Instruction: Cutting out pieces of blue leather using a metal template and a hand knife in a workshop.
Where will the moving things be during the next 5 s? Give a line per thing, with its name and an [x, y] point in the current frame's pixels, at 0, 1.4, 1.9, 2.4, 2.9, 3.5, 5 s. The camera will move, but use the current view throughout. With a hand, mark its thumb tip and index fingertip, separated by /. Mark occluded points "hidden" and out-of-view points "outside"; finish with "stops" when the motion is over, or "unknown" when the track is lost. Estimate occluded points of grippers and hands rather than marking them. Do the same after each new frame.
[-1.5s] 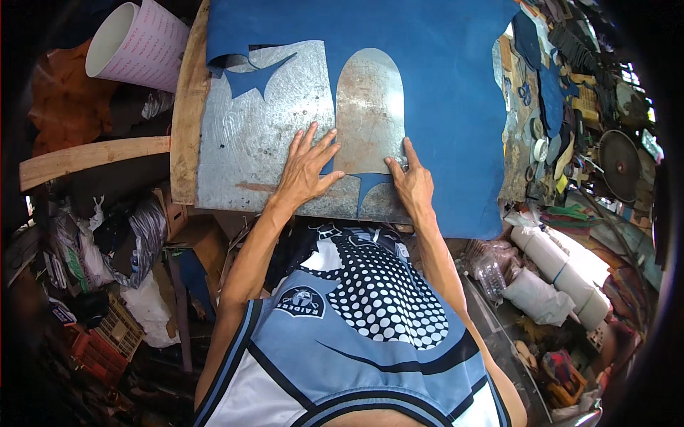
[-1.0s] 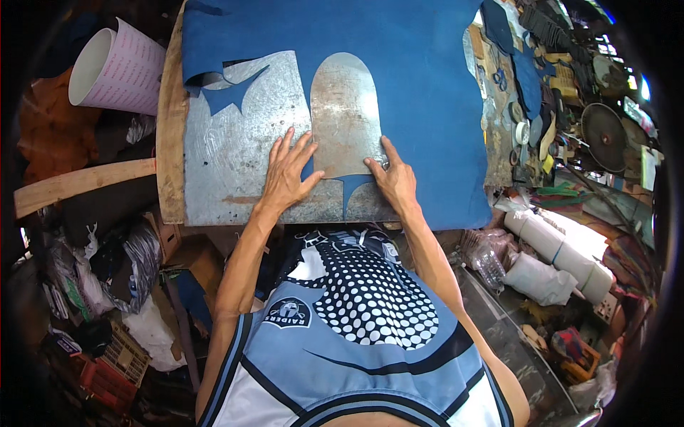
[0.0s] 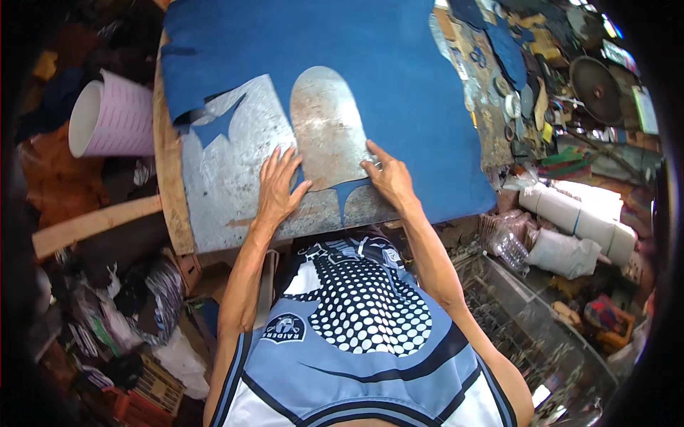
small hand knife: hidden [398, 220] [398, 220] [401, 225] [404, 230] [323, 167] [330, 215]
left hand: [310, 184]/[300, 158] [322, 188]/[309, 149] [321, 186]/[310, 152] [313, 193]/[303, 162] [311, 195]/[301, 164] [309, 164]/[315, 128] [323, 158]/[325, 133]
right hand: [366, 163]/[372, 142] [371, 154]/[378, 136] [371, 154]/[378, 135] [366, 163]/[372, 143] [388, 189]/[386, 178] [323, 178]/[324, 160] [330, 214]/[328, 200]

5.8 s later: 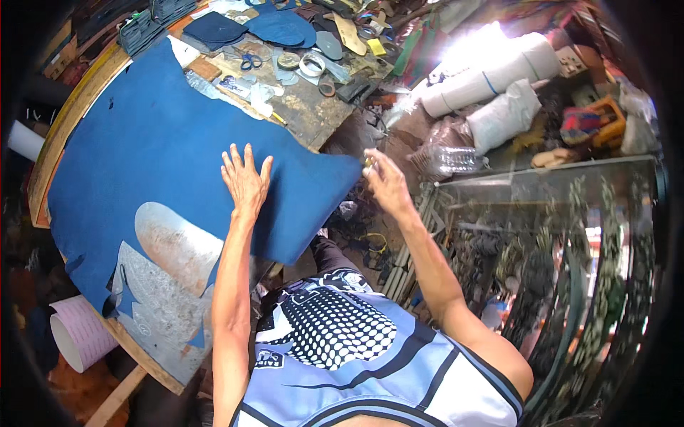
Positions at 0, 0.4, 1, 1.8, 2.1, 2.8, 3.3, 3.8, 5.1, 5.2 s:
small hand knife: [369, 162] [379, 90] [382, 72] [355, 112] [365, 105] [386, 160] [359, 128] [341, 120] [349, 117] [338, 129]
dark rectangular sharpening stone: [356, 86] [356, 86] [356, 86] [356, 86] [356, 86] [329, 106] stops
right hand: [367, 173]/[367, 154] [386, 93]/[381, 87] [386, 73]/[383, 71] [366, 119]/[357, 107] [371, 114]/[363, 103] [388, 160]/[385, 143] [367, 135]/[361, 119] [349, 127]/[341, 114] [353, 124]/[345, 111] [349, 130]/[339, 118]

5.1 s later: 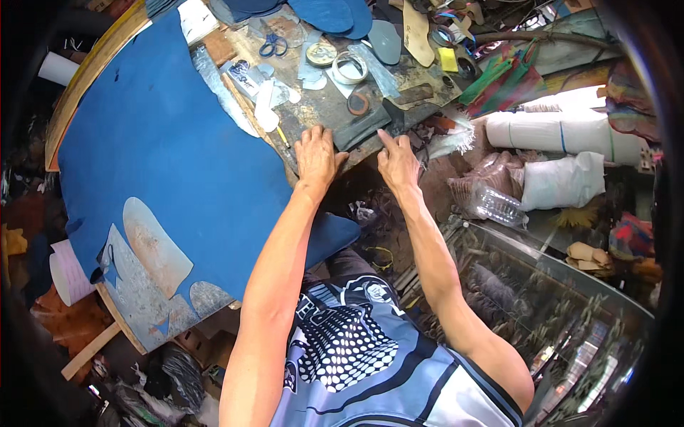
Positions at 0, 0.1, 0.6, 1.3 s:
small hand knife: [384, 141] [365, 153] [370, 148] [376, 151]
right hand: [384, 154]/[379, 134] [375, 162]/[368, 144] [373, 166]/[365, 148] [370, 165]/[363, 147]

